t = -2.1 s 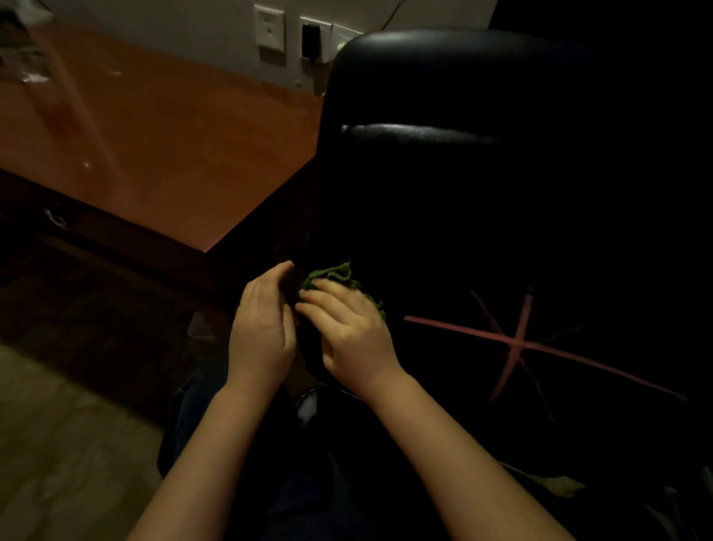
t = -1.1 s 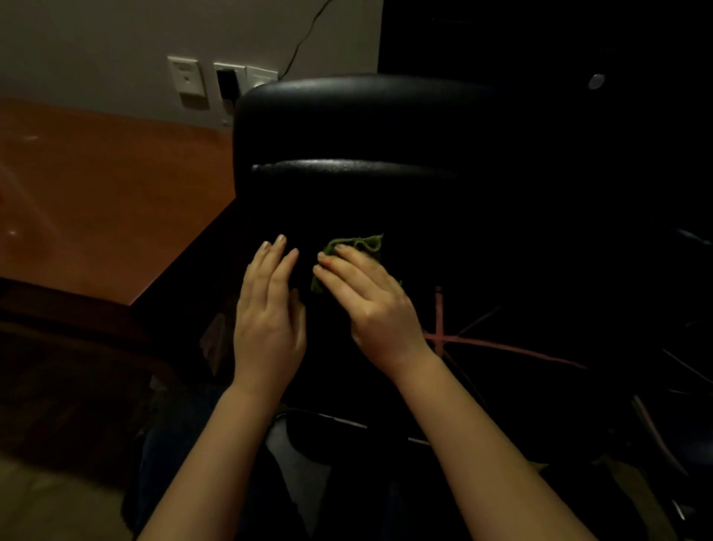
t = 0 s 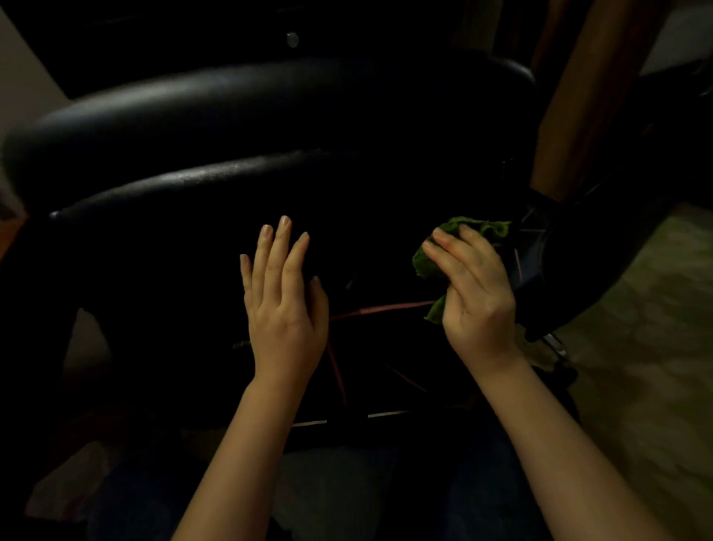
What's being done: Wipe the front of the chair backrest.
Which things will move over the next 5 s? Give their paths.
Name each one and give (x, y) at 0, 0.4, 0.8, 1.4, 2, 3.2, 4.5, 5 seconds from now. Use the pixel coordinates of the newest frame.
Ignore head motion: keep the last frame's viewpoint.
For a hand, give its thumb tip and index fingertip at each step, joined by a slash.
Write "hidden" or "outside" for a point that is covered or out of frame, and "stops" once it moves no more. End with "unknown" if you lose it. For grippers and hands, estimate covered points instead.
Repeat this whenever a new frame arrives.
green cloth: (455, 248) (498, 310) (501, 389) (485, 259) (328, 197) (115, 450) (449, 211) (504, 322)
black leather swivel chair: (312, 240) (343, 235) (360, 235) (335, 238) (219, 254) (164, 288) (358, 237) (391, 236)
left hand: (307, 274)/(299, 235) (403, 303)/(393, 255) (421, 312)/(415, 259) (379, 303)/(379, 257) (157, 344)/(123, 313) outside (287, 296)/(286, 253) (350, 294)/(355, 249)
right hand: (460, 259)/(437, 240) (497, 318)/(471, 298) (496, 399)/(469, 375) (494, 272)/(464, 246) (349, 222)/(310, 191) (141, 487)/(117, 501) (459, 236)/(436, 188) (506, 339)/(483, 303)

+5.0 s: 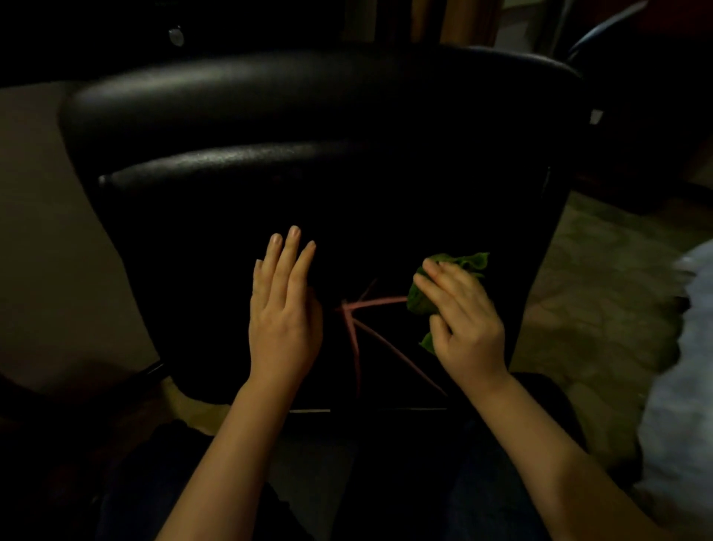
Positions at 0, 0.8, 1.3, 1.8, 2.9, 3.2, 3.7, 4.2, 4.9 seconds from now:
green cloth: (443, 281) (416, 314) (313, 213) (170, 228) (24, 437) (165, 299) (342, 235) (440, 251) (400, 271)
black leather swivel chair: (334, 223) (326, 220) (250, 238) (178, 265) (118, 303) (148, 293) (229, 253) (300, 232) (335, 228)
left hand: (304, 286)/(302, 241) (292, 287)/(293, 244) (192, 335)/(167, 296) (95, 430)/(40, 397) outside (78, 458)/(26, 421) (191, 353)/(169, 315) (249, 325)/(236, 281) (265, 315)/(249, 273)
right hand: (448, 295)/(424, 269) (432, 317)/(398, 309) (334, 218)/(296, 212) (211, 253)/(143, 229) (55, 455)/outside (193, 302)/(135, 300) (358, 244)/(328, 219) (447, 263)/(432, 231) (394, 286)/(382, 247)

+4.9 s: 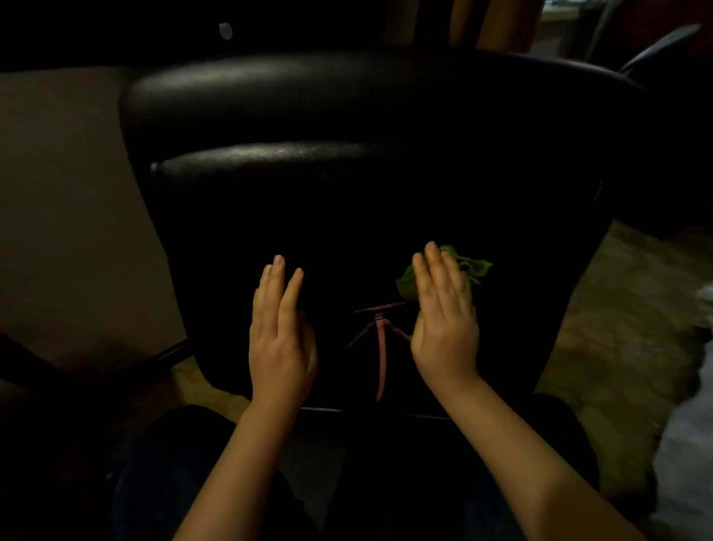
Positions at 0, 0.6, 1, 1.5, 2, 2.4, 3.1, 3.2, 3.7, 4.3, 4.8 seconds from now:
green cloth: (441, 277) (236, 306) (136, 372) (215, 268) (364, 243) (457, 175) (322, 274) (309, 281) (292, 276) (352, 166) (428, 159)
black leather swivel chair: (379, 229) (296, 239) (232, 257) (226, 261) (237, 262) (281, 247) (386, 242) (392, 242) (402, 242) (375, 237) (282, 248)
left hand: (301, 310)/(292, 267) (170, 373)/(143, 331) (90, 455)/(32, 421) (103, 430)/(47, 397) (203, 344)/(172, 310) (237, 317)/(216, 282) (239, 324)/(225, 283) (236, 326)/(222, 284) (229, 314)/(218, 270) (252, 239)/(245, 190) (208, 284)/(181, 239)
right hand: (433, 291)/(426, 252) (241, 334)/(203, 308) (140, 415)/(92, 407) (234, 288)/(183, 260) (350, 243)/(356, 204) (439, 167)/(475, 141) (293, 298)/(284, 261) (286, 309)/(266, 273) (274, 292)/(248, 277) (364, 188)/(355, 149) (432, 167)/(433, 137)

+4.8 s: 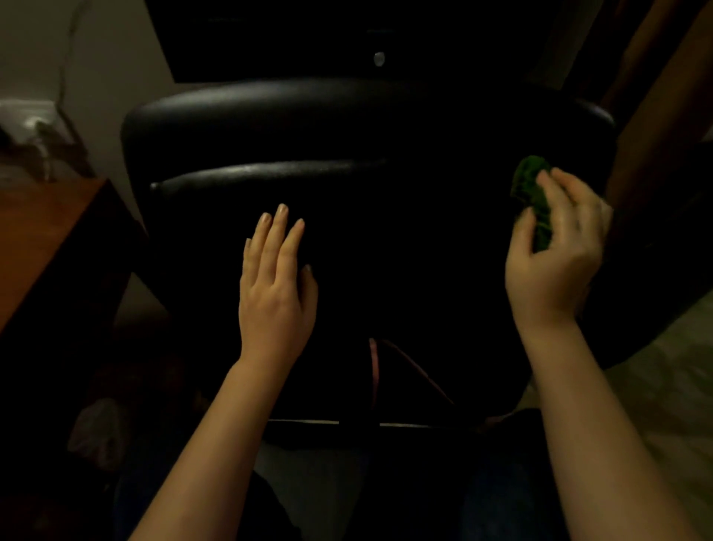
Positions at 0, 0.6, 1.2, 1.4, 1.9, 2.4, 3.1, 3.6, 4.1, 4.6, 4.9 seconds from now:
green cloth: (535, 199) (368, 260) (249, 358) (238, 393) (231, 403) (153, 304) (157, 409) (191, 401) (223, 393) (255, 386) (243, 310)
black leather swivel chair: (368, 251) (303, 247) (293, 253) (291, 253) (293, 248) (292, 251) (280, 264) (280, 266) (288, 266) (292, 265) (294, 267)
left hand: (302, 264)/(292, 223) (231, 360)/(212, 326) (175, 451)/(130, 425) (174, 453)/(126, 432) (168, 460)/(117, 439) (139, 488)/(117, 442) (126, 500)/(104, 462) (129, 500)/(111, 466) (152, 489)/(140, 459) (179, 480)/(166, 451) (193, 469)/(161, 434)
right hand: (537, 207)/(546, 178) (377, 282)/(356, 255) (251, 377)/(225, 370) (231, 414)/(212, 411) (214, 429)/(199, 425) (158, 319)/(122, 306) (151, 440)/(120, 436) (229, 469)/(208, 462) (236, 466)/(249, 463) (247, 402)/(239, 402) (266, 310)/(244, 322)

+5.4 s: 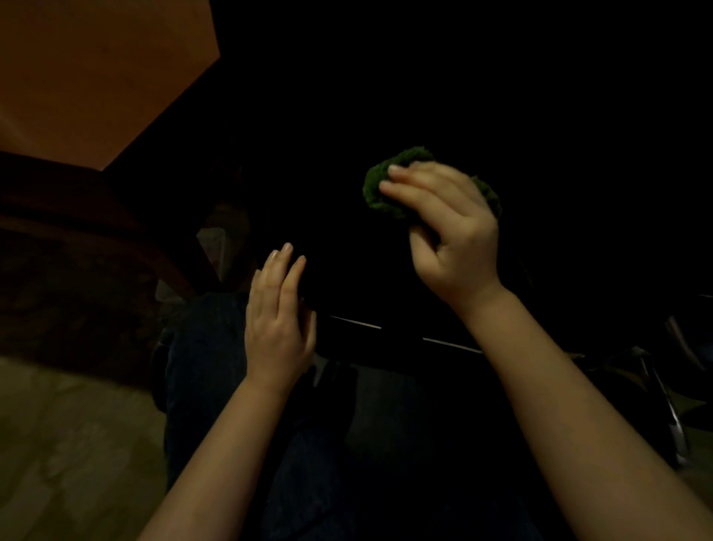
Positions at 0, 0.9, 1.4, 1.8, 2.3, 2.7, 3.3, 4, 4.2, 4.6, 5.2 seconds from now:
green cloth: (414, 182) hidden hidden hidden (491, 173) (527, 120) (447, 276) hidden hidden hidden (546, 264)
black leather swivel chair: (479, 128) (464, 133) (465, 138) (469, 135) (479, 130) (479, 132) (466, 141) (445, 159) (447, 155) (443, 151) (480, 141)
left hand: (303, 300)/(296, 255) (325, 312)/(330, 300) (331, 313)/(335, 303) (332, 313)/(337, 299) (347, 277)/(357, 235) (372, 257)/(366, 206) (367, 313)/(372, 283) (375, 339)/(387, 316) (381, 336)/(389, 319) (388, 332)/(398, 310) (432, 280)/(457, 243)
right hand: (425, 204)/(393, 178) (373, 331)/(359, 309) (374, 322)/(380, 331) (403, 320)/(394, 318) (523, 196)/(483, 179) (554, 150)/(529, 107) (443, 294)/(419, 276) (422, 343)/(410, 325) (422, 347)/(409, 324) (453, 336)/(445, 339) (540, 273)/(507, 263)

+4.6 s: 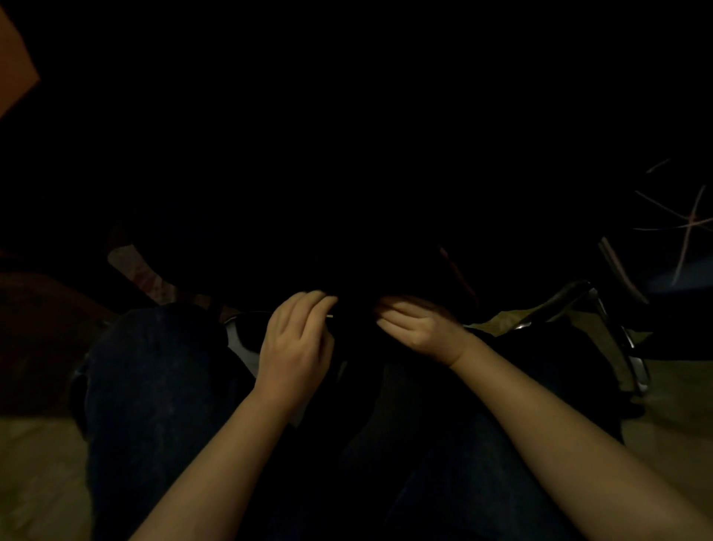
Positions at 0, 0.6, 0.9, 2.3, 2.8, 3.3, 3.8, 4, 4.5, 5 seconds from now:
green cloth: hidden (450, 225) (475, 120) hidden hidden (565, 201) outside (695, 26) (631, 272) (577, 386)
black leather swivel chair: (340, 117) (354, 98) (354, 93) (371, 130) (373, 122) (389, 115) (405, 65) (412, 63) (494, 75) (531, 109)
left hand: (318, 322)/(325, 297) (340, 261)/(353, 217) (347, 236)/(350, 182) (396, 341)/(401, 318) (398, 338)/(403, 314) (441, 286)/(470, 246) (523, 142)/(558, 60) (529, 154)/(570, 73) (578, 199)/(623, 130) (503, 386)/(556, 359)
right hand: (382, 315)/(382, 318) (443, 236)/(413, 230) (522, 122)/(471, 107) (448, 321)/(437, 302) (465, 328)/(452, 328) (578, 212)/(562, 183) outside outside (647, 307)/(650, 257) (570, 404)/(578, 376)

